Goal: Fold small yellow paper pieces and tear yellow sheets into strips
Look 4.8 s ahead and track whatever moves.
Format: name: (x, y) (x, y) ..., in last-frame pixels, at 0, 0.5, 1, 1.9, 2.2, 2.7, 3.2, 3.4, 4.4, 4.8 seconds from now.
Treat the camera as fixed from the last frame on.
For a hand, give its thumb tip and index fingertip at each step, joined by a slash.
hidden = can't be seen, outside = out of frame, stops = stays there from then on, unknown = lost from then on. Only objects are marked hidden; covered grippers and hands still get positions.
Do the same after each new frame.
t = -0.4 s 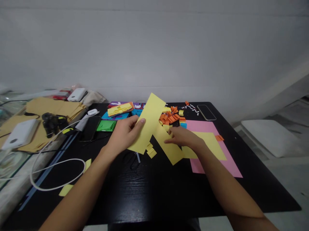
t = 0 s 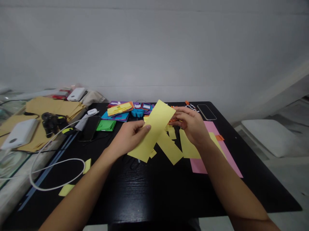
yellow paper strip: (153, 131) (146, 149) (140, 146) (135, 154) (134, 155) (135, 155) (135, 158) (134, 160) (139, 159) (144, 155)
left hand: (152, 127)/(143, 137) (152, 122)/(158, 126) (161, 133)/(156, 135) (156, 127)/(153, 131) (157, 129)/(153, 136) (157, 131)/(152, 137) (157, 135)/(154, 138) (158, 135)/(155, 138) (154, 127)/(153, 134) (155, 126)/(154, 132)
right hand: (173, 114)/(171, 112) (162, 122)/(162, 120) (164, 119)/(159, 120) (157, 131)/(158, 125) (157, 133)/(157, 128) (157, 135)/(158, 130) (157, 136)/(158, 133) (157, 136)/(157, 133) (159, 132)/(161, 134) (161, 130)/(163, 133)

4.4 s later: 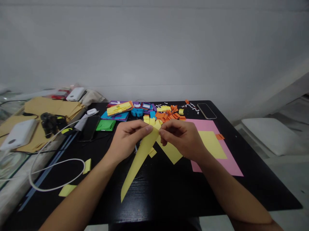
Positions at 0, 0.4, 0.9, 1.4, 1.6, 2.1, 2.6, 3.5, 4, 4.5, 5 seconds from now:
yellow paper strip: (139, 159) (144, 155) (145, 160) (151, 117) (145, 118) (167, 150) (168, 150) (172, 153) (173, 154) (172, 152) (170, 152)
left hand: (153, 127)/(152, 134) (155, 125)/(154, 132) (161, 133)/(158, 139) (141, 123)/(136, 128) (134, 116)/(130, 120) (157, 136)/(152, 141) (159, 135)/(155, 142) (154, 134)/(157, 129) (154, 133)/(157, 130) (154, 131)/(152, 132) (153, 130)/(150, 135)
right hand: (158, 132)/(161, 134) (161, 129)/(163, 132) (158, 130)/(160, 132) (181, 107)/(180, 111) (171, 119)/(174, 125) (153, 131)/(156, 130) (153, 130)/(154, 133) (155, 128)/(157, 135) (155, 128)/(157, 136) (155, 128)/(156, 134) (157, 126)/(156, 130)

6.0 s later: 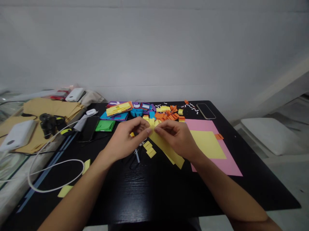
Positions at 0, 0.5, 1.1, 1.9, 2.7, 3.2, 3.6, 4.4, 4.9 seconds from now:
yellow paper strip: (167, 147) (161, 139) (162, 149) (153, 178) stops
left hand: (152, 129)/(150, 132) (141, 119)/(139, 123) (150, 139)/(147, 143) (143, 177)/(146, 174) (148, 186)/(154, 181) (148, 185)/(155, 182) (149, 185)/(155, 181) (149, 187)/(158, 174) (145, 188)/(149, 174)
right hand: (154, 128)/(154, 131) (156, 130)/(157, 134) (154, 143)/(156, 146) (165, 176)/(160, 178) (168, 183)/(160, 184) (168, 185)/(160, 187) (168, 183)/(156, 175) (176, 182)/(170, 171) (166, 188)/(160, 178)

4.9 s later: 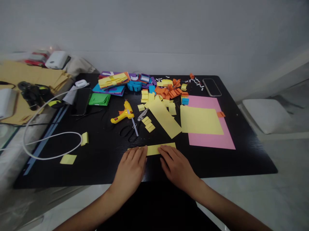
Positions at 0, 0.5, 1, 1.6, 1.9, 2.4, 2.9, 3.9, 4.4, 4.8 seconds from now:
yellow paper strip: (152, 150) (150, 150) (151, 150) (150, 150) (151, 150) (150, 150) (153, 125) (156, 141) (153, 142) (154, 143)
left hand: (143, 158)/(147, 147) (133, 161)/(133, 150) (134, 159)/(133, 149) (133, 158)/(133, 149) (133, 158)/(133, 149) (134, 154)/(135, 148) (138, 139)/(134, 140) (161, 126)/(156, 136) (162, 128)/(159, 131) (163, 131)/(159, 134)
right hand: (163, 158)/(157, 150) (161, 160)/(151, 146) (179, 155)/(173, 143) (151, 156)/(146, 147) (175, 149)/(171, 141) (172, 145)/(172, 141) (169, 119)/(168, 118) (165, 120)/(160, 119) (162, 121)/(162, 122) (161, 122)/(164, 123)

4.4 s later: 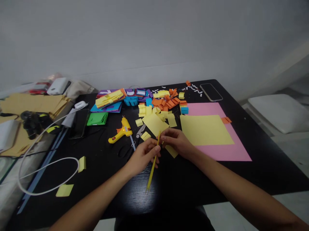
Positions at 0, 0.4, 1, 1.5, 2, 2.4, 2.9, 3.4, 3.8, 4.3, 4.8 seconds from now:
yellow paper strip: (154, 163) (155, 165) (156, 164) (148, 168) (145, 172) (144, 173) (144, 171) (142, 170) stops
right hand: (161, 138)/(162, 139) (159, 139)/(164, 139) (159, 141)/(159, 133) (158, 141)/(160, 140) (158, 143)/(159, 142) (158, 144)/(158, 143) (158, 147)/(157, 142) (157, 147)/(157, 143) stops

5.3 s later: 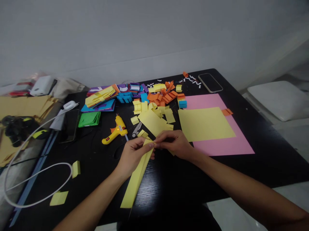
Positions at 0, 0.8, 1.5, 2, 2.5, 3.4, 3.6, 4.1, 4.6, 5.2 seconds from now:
yellow paper strip: (138, 173) (138, 180) (143, 173) (151, 152) (142, 121) (165, 158) (165, 157) (165, 157) (167, 159) (169, 166)
left hand: (157, 143)/(154, 148) (158, 143)/(155, 150) (158, 144)/(154, 149) (160, 146)/(155, 153) (127, 126)/(125, 128) (149, 139)/(146, 149) (148, 140)/(147, 148) (148, 140)/(145, 148) (148, 141)/(145, 150) (152, 146)/(149, 155)
right hand: (154, 147)/(155, 144) (156, 146)/(158, 147) (158, 139)/(160, 142) (163, 126)/(166, 130) (171, 121)/(173, 124) (150, 146)/(153, 154) (150, 146)/(153, 154) (151, 145)/(153, 155) (150, 147)/(153, 155) (152, 145)/(154, 148)

